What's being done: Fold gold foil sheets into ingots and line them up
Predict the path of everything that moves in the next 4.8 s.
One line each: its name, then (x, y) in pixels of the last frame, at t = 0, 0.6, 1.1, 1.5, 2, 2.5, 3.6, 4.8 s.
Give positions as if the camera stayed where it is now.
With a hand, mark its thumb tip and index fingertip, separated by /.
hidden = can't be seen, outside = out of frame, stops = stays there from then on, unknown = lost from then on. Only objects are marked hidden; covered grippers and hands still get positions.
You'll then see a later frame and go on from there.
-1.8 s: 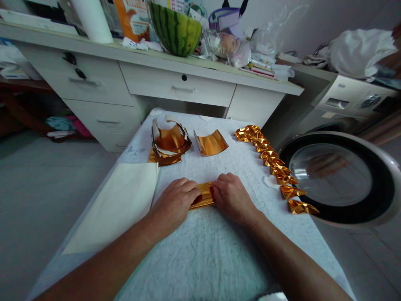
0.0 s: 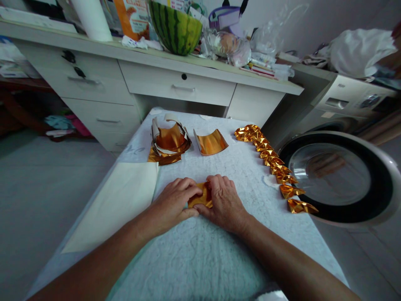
left hand: (197, 211)/(202, 199) (196, 212)/(202, 197) (195, 212)/(203, 197) (195, 213)/(203, 198) (198, 218)/(199, 202) (197, 209)/(193, 209) (188, 211)/(192, 205) (197, 206)/(201, 203)
right hand: (195, 202)/(206, 186) (198, 205)/(207, 180) (214, 205)/(221, 171) (223, 204)/(222, 172) (221, 195)/(218, 191) (204, 208)/(204, 200) (225, 202)/(224, 171) (216, 199)/(212, 196)

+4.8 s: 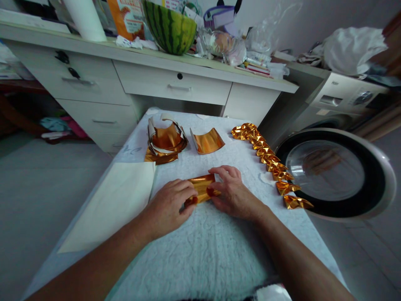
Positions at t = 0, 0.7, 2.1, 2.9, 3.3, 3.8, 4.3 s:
left hand: (194, 204)/(198, 201) (191, 193)/(192, 198) (184, 194)/(183, 195) (184, 192)/(182, 196) (184, 192)/(183, 196) (187, 193)/(194, 195) (188, 193)/(192, 195)
right hand: (213, 196)/(209, 194) (213, 190)/(215, 194) (211, 187)/(214, 190) (212, 187)/(214, 190) (212, 188)/(214, 191) (210, 189)/(207, 193) (198, 191)/(203, 189)

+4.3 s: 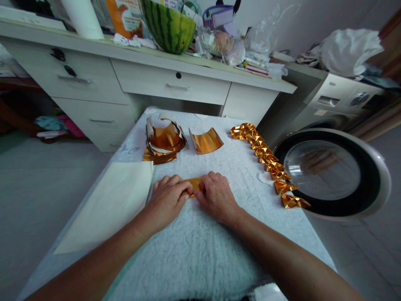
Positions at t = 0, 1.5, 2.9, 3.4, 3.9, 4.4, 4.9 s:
gold foil sheet with white backing: (195, 187) (196, 186) (195, 186) (195, 184) (194, 183) (195, 179) (195, 177)
left hand: (186, 193)/(191, 195) (183, 193)/(188, 194) (192, 197)/(193, 193) (194, 192)/(193, 197) (188, 191)/(188, 194) (185, 186)/(188, 187) (185, 185)/(188, 184)
right hand: (196, 191)/(202, 189) (207, 190)/(207, 163) (203, 192)/(202, 192) (197, 192)/(199, 196) (209, 186)/(209, 190) (217, 173)/(214, 181) (214, 179)/(212, 178)

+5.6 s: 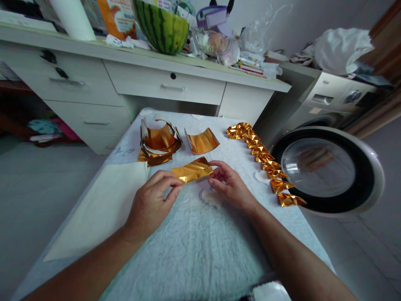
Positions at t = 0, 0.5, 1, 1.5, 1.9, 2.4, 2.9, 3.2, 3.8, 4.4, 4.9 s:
gold foil sheet with white backing: (192, 171) (192, 174) (193, 175) (194, 177) (197, 180) (193, 189) (180, 191) (177, 192) (190, 190) (191, 197) (190, 197)
left hand: (179, 184)/(182, 186) (177, 182)/(178, 178) (178, 182)/(179, 180) (177, 180)/(173, 169) (178, 184)/(177, 176) (189, 190)/(193, 181) (184, 189)/(180, 189) (177, 187)/(176, 187) (179, 183)/(171, 170) (178, 195)/(183, 188) (185, 200)/(201, 194)
right hand: (209, 181)/(207, 165) (210, 179)/(209, 167) (209, 179)/(210, 179) (208, 178)/(212, 182) (210, 176)/(213, 177) (199, 194)/(194, 183) (196, 208)/(183, 188) (206, 177)/(208, 175) (204, 180)/(211, 177) (207, 187)/(203, 187) (209, 191)/(204, 185)

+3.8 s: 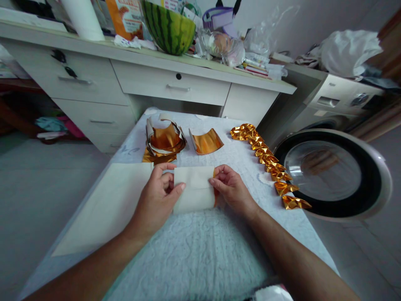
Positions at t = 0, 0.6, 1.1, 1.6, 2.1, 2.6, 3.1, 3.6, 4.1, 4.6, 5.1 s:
left hand: (184, 183)/(176, 169) (183, 194)/(187, 188) (188, 200)/(205, 194) (203, 214)/(206, 194) (201, 220)/(205, 195) (193, 196)/(190, 207) (189, 195)/(189, 199) stops
right hand: (209, 180)/(216, 177) (211, 188)/(207, 187) (213, 191)/(208, 185) (220, 197)/(208, 191) (217, 201)/(208, 201) (211, 195)/(210, 202) (206, 189)/(209, 189) (205, 190)/(209, 184) stops

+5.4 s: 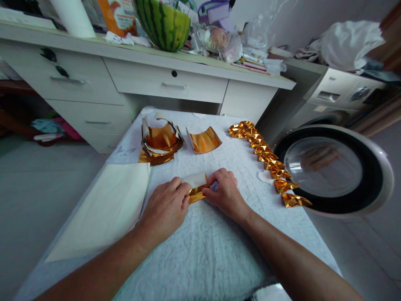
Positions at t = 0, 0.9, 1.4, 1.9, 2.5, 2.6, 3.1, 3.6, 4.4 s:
left hand: (185, 195)/(186, 199) (185, 195)/(186, 201) (185, 195)/(186, 200) (186, 195)/(184, 200) (185, 194)/(183, 200) (185, 194)/(182, 200) (185, 193)/(182, 199) (185, 194)/(182, 199) (182, 194)/(177, 199)
right hand: (205, 189)/(208, 186) (203, 190)/(204, 183) (205, 188)/(206, 185) (208, 188)/(207, 182) (208, 188)/(206, 183) (208, 188)/(206, 185) (208, 188)/(204, 188) (207, 188)/(204, 188) (205, 189)/(199, 195)

